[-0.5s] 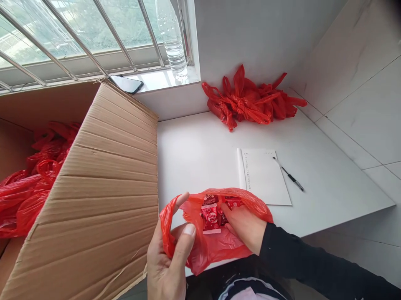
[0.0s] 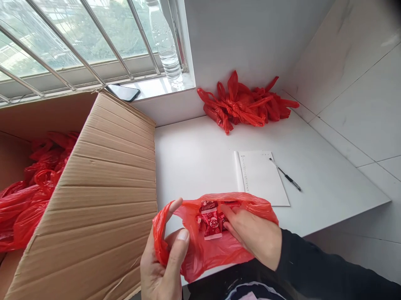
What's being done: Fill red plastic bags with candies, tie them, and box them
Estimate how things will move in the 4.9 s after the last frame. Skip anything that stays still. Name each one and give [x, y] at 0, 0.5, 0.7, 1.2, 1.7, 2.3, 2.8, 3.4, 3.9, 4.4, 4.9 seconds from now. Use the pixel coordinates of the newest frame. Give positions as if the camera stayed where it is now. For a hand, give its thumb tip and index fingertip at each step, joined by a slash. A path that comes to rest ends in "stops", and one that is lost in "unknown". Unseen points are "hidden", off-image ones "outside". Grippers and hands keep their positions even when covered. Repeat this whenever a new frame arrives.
red plastic bag of candies: [213, 232] [213, 227] [216, 231] [232, 249] [230, 238] [221, 257] [220, 247] [230, 245] [216, 231] [218, 229] [221, 229]
left hand: [185, 228]/[174, 203] [174, 231]/[165, 223] [172, 231]/[159, 210] [168, 238]/[184, 242] [192, 213]/[202, 218] [226, 236]/[230, 203] [233, 246]/[214, 199] [247, 227]/[235, 244] [209, 197]/[219, 205] [212, 225]/[215, 224] [204, 222]/[217, 203]

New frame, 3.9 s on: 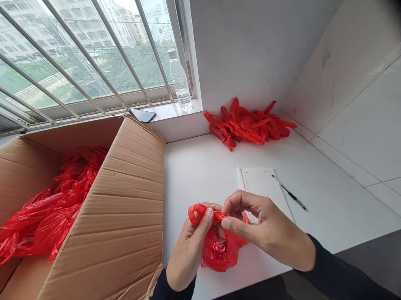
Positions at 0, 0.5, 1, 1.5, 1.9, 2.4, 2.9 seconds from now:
red plastic bag of candies: [219, 240] [221, 240] [224, 241] [229, 236] [224, 230] [222, 231] [229, 235]
left hand: [214, 209]/[222, 217] [216, 236]/[219, 235] [209, 234]/[221, 215] [221, 264]/[210, 225] [225, 242]/[226, 219] [213, 238]/[222, 220] [201, 240]/[209, 225]
right hand: [223, 223]/[226, 223] [222, 206]/[214, 213] [223, 212]/[221, 218] [251, 216]/[251, 219] [234, 234]/[226, 221] [241, 225]/[235, 218] [261, 208]/[253, 214]

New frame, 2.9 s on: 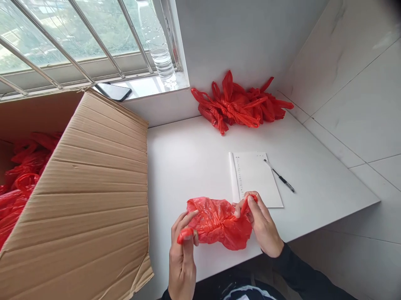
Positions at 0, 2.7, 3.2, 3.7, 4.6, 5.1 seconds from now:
red plastic bag of candies: [218, 223] hidden outside hidden hidden hidden
red plastic bag of candies: [212, 112] [212, 112] [212, 112] [212, 112] [208, 101] [199, 125]
black pen: [281, 178] [281, 178] [281, 178] [276, 169] [278, 171] [281, 173]

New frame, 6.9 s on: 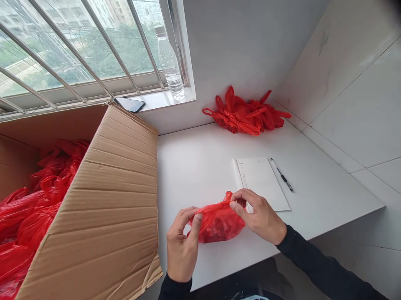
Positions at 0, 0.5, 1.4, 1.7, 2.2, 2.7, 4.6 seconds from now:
red plastic bag of candies: [218, 223] [219, 218] [219, 206] [209, 211] [203, 214] [201, 210] [214, 232]
left hand: [201, 216]/[206, 212] [192, 213]/[195, 211] [202, 220]/[193, 209] [196, 214]/[187, 207] [194, 222]/[188, 211] [191, 220]/[188, 214] [199, 211]/[197, 219]
right hand: [232, 204]/[233, 209] [241, 195]/[242, 201] [245, 223]/[243, 216] [224, 217]/[214, 212] [224, 231]/[222, 235] [216, 224]/[205, 221] [219, 231]/[216, 230]

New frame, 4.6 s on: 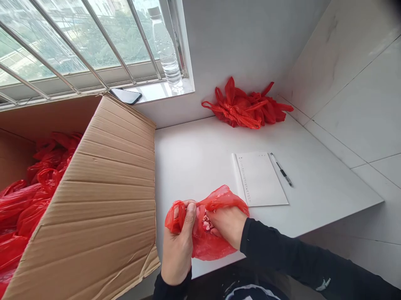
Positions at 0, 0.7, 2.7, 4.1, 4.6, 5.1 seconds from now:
red plastic bag of candies: [210, 225] [210, 224] [217, 222] [242, 224] [229, 221] [216, 222]
left hand: [195, 205]/[193, 212] [198, 224]/[189, 205] [208, 236]/[199, 212] [213, 201]/[213, 209] [236, 229]/[231, 212] [209, 192]/[215, 201]
right hand: [216, 224]/[213, 223] [225, 211]/[222, 213] unknown

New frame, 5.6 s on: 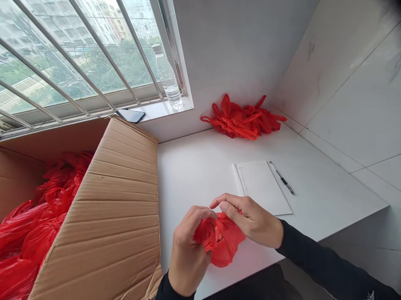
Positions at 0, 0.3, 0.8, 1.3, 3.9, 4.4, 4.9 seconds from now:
red plastic bag of candies: [221, 239] [223, 239] [222, 233] [222, 232] outside outside [216, 262]
left hand: [214, 227]/[219, 225] [212, 228]/[223, 216] [192, 260]/[195, 235] [219, 239]/[221, 219] outside unknown
right hand: [220, 205]/[210, 210] [218, 214]/[214, 219] [248, 200]/[249, 207] [228, 233]/[224, 230] unknown

